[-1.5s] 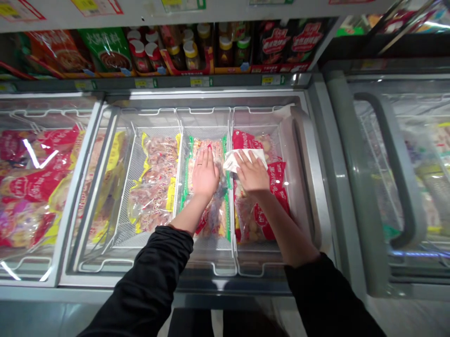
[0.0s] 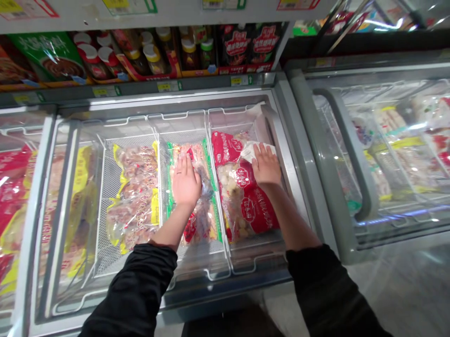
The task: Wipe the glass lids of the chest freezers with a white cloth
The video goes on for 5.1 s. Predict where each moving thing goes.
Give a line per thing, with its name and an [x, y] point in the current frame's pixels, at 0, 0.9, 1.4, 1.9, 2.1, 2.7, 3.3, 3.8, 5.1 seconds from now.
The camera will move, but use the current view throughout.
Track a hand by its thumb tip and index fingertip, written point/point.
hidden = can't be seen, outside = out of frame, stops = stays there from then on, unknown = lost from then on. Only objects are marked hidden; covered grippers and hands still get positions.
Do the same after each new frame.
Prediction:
white cloth: [259, 154] [225, 152] [243, 158] [248, 158] [255, 149] [256, 142] [254, 137] [245, 132] [220, 147]
left hand: [194, 172]/[190, 157] [194, 173]/[190, 157] [199, 175]/[201, 159] [209, 173]/[216, 156] [226, 159]/[230, 143] [230, 158]/[231, 143] [228, 157]/[229, 142] [223, 156]/[218, 143] [184, 171]/[184, 157]
right hand: [254, 160]/[254, 145] [218, 159]/[215, 145] [239, 165]/[235, 151] [243, 165]/[238, 151] [249, 156]/[245, 142] [253, 149]/[251, 133] [250, 142]/[249, 128] [241, 139]/[236, 127] [215, 155]/[208, 143]

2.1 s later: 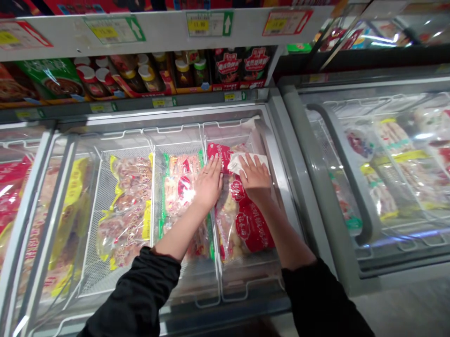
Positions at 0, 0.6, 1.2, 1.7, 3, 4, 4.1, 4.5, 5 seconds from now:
white cloth: [248, 164] [249, 157] [248, 152] [239, 147] [212, 162] [207, 162] [197, 163] [197, 163] [200, 159]
left hand: [218, 175]/[222, 159] [222, 173]/[224, 158] [220, 172]/[222, 157] [215, 171]/[211, 158] [175, 187]/[176, 172] [172, 192]/[177, 176] [172, 191]/[178, 175] [173, 190]/[177, 176] [139, 192]/[144, 177]
right hand: [242, 172]/[239, 156] [246, 164]/[244, 148] [244, 157]/[243, 142] [234, 154]/[230, 141] [207, 170]/[201, 157] [200, 169]/[198, 154] [190, 171]/[187, 157] [189, 171]/[186, 156] [191, 166]/[192, 152]

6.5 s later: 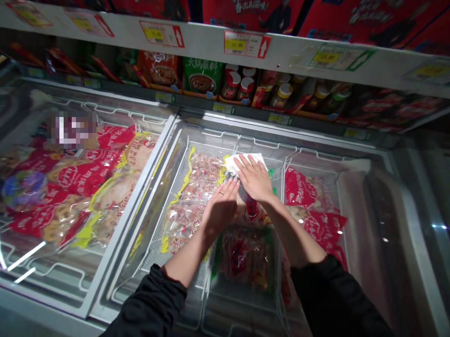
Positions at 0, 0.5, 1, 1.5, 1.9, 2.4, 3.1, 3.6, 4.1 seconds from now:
white cloth: [245, 166] [243, 166] [256, 174] [271, 174] [296, 176] [304, 176] [279, 182] [266, 183] [250, 177]
left hand: [234, 199]/[239, 183] [235, 199]/[241, 184] [232, 200]/[240, 183] [231, 199]/[238, 183] [231, 198]/[240, 181] [231, 197]/[239, 181] [226, 196]/[232, 180] stops
right hand: [241, 171]/[235, 159] [237, 171]/[232, 159] [250, 180]/[244, 166] [264, 181]/[259, 166] [287, 180]/[285, 166] [296, 177]/[295, 163] [269, 187]/[268, 171] [258, 187]/[258, 170] [241, 184]/[240, 168]

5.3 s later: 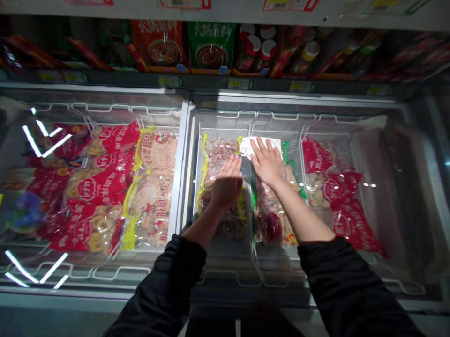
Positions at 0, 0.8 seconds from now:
white cloth: [261, 149] [240, 156]
left hand: [238, 176]/[243, 159] [248, 166]/[253, 150]
right hand: [252, 157]/[250, 143] [267, 164]/[267, 143]

